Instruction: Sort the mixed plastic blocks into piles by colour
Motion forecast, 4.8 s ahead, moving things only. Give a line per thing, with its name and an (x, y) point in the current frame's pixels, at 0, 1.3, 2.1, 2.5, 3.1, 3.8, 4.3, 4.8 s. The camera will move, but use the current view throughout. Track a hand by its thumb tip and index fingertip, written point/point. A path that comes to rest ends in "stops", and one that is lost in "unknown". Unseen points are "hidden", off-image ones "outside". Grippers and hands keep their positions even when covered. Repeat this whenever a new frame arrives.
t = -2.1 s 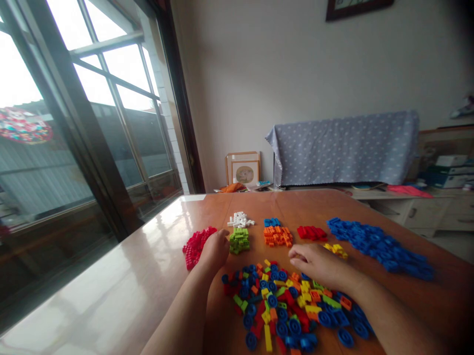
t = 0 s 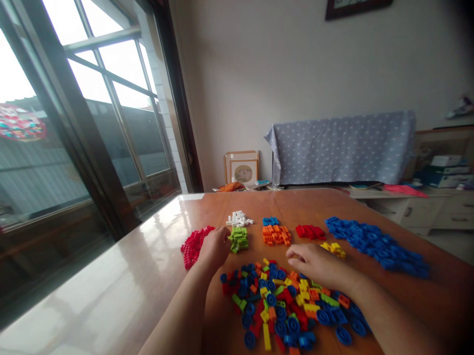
left hand: (226, 242)/(231, 239) (264, 268)/(269, 270) (262, 267)/(272, 267) (262, 267)/(272, 268) (265, 270)/(267, 269) (262, 262)/(267, 263) (237, 234)/(241, 233) (238, 234)/(242, 232)
right hand: (292, 262)/(292, 265) (289, 291)/(286, 288) (294, 288)/(290, 289) (291, 269)/(291, 270) (290, 267)/(291, 268) stops

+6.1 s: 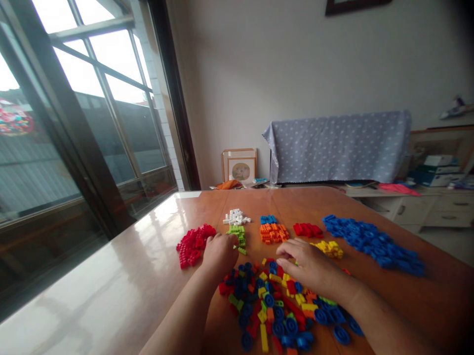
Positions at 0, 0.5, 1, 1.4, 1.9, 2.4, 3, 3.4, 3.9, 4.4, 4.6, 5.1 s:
left hand: (234, 250)/(237, 248) (241, 256)/(245, 259) (246, 257)/(252, 257) (244, 256)/(251, 256) (243, 255)/(251, 252) (237, 254)/(240, 255) (252, 267)/(254, 260) (272, 314)/(276, 270) (267, 273)/(270, 271) (258, 268)/(266, 269) (261, 271)/(268, 269) (266, 275)/(272, 275)
right hand: (283, 260)/(283, 263) (283, 260)/(284, 263) (283, 259)/(284, 262) (283, 259)/(284, 262) (283, 259)/(284, 263) (284, 259)/(284, 262) (301, 273)/(297, 265) (308, 294)/(294, 280) (289, 278)/(283, 274) (299, 308)/(294, 304) (297, 304)/(294, 303) (287, 296)/(285, 298)

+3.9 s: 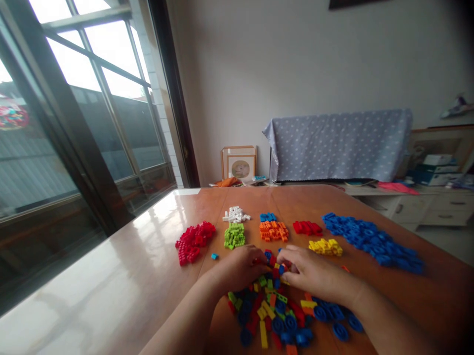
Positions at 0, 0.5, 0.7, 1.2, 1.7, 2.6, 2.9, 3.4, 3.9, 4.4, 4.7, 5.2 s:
small lime green block: hidden hidden hidden hidden hidden hidden hidden hidden hidden (241, 226) (225, 233) (223, 239)
left hand: (267, 270)/(269, 268) (257, 266)/(266, 266) (261, 269)/(268, 267) (265, 272)/(272, 272) (273, 268)/(275, 268) (235, 246)/(239, 247) (234, 245)/(236, 245) (252, 268)/(260, 269) (261, 268)/(267, 265) (244, 240)/(243, 238) (224, 238)/(223, 239) (222, 243)/(224, 240)
right hand: (288, 276)/(283, 272) (298, 305)/(294, 302) (297, 301)/(293, 301) (287, 293)/(284, 295) (283, 273)/(286, 276) (279, 266)/(277, 267) (280, 266)/(278, 267) (281, 280)/(275, 280) (281, 271)/(275, 271) (277, 263)/(268, 251) (275, 263)/(270, 260) (278, 262)/(272, 260)

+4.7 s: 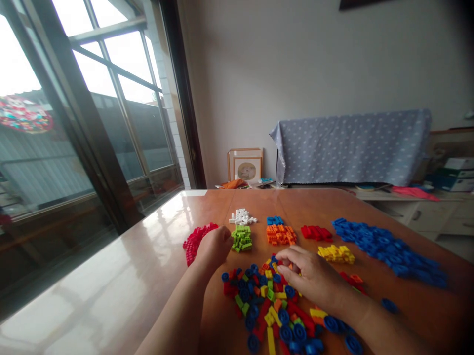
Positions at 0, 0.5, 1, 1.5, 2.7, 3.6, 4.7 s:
small lime green block: (232, 235) (230, 241) (229, 250) hidden hidden hidden hidden
left hand: (230, 240)/(229, 241) (229, 244)/(230, 242) (226, 257)/(227, 251) (225, 250)/(229, 255) (232, 248)/(229, 248) (236, 241)/(228, 245) (273, 292)/(274, 285)
right hand: (283, 268)/(278, 264) (286, 266)/(280, 265) (286, 267)/(281, 267) (286, 267)/(281, 267) (286, 268)/(282, 270) (285, 268)/(282, 270) (285, 279)/(286, 288)

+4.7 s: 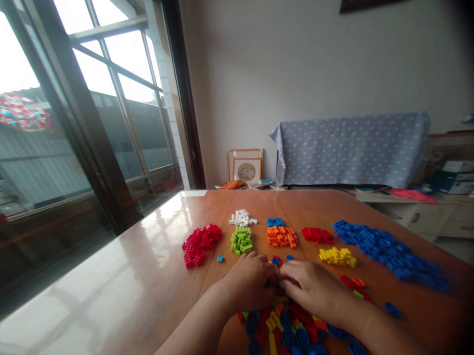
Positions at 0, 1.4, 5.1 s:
left hand: (274, 296)/(276, 289) (231, 234)/(232, 231) (226, 219)/(227, 221)
right hand: (286, 282)/(288, 292) (283, 272)/(282, 279) (285, 273)/(282, 280)

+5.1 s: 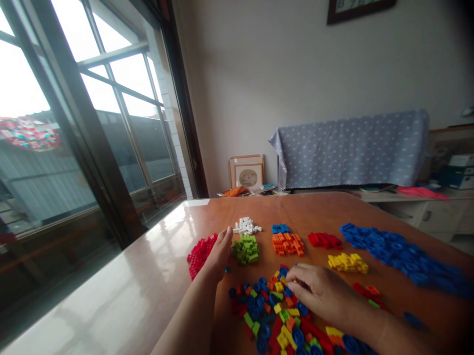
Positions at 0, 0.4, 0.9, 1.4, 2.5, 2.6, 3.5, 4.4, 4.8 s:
left hand: (230, 229)/(232, 230) (238, 231)/(238, 231) (231, 227)/(233, 230) (228, 229)/(230, 238) (266, 274)/(270, 271) (280, 286)/(281, 272) (276, 291)/(281, 291) (265, 284)/(274, 285) (288, 292)/(292, 281)
right hand: (294, 284)/(292, 291) (293, 286)/(292, 293) (294, 285)/(293, 291) (294, 284)/(293, 290) (315, 265)/(307, 260) (309, 280)/(301, 267) (316, 287)/(308, 285) (332, 298)/(326, 296) (303, 281)/(310, 287)

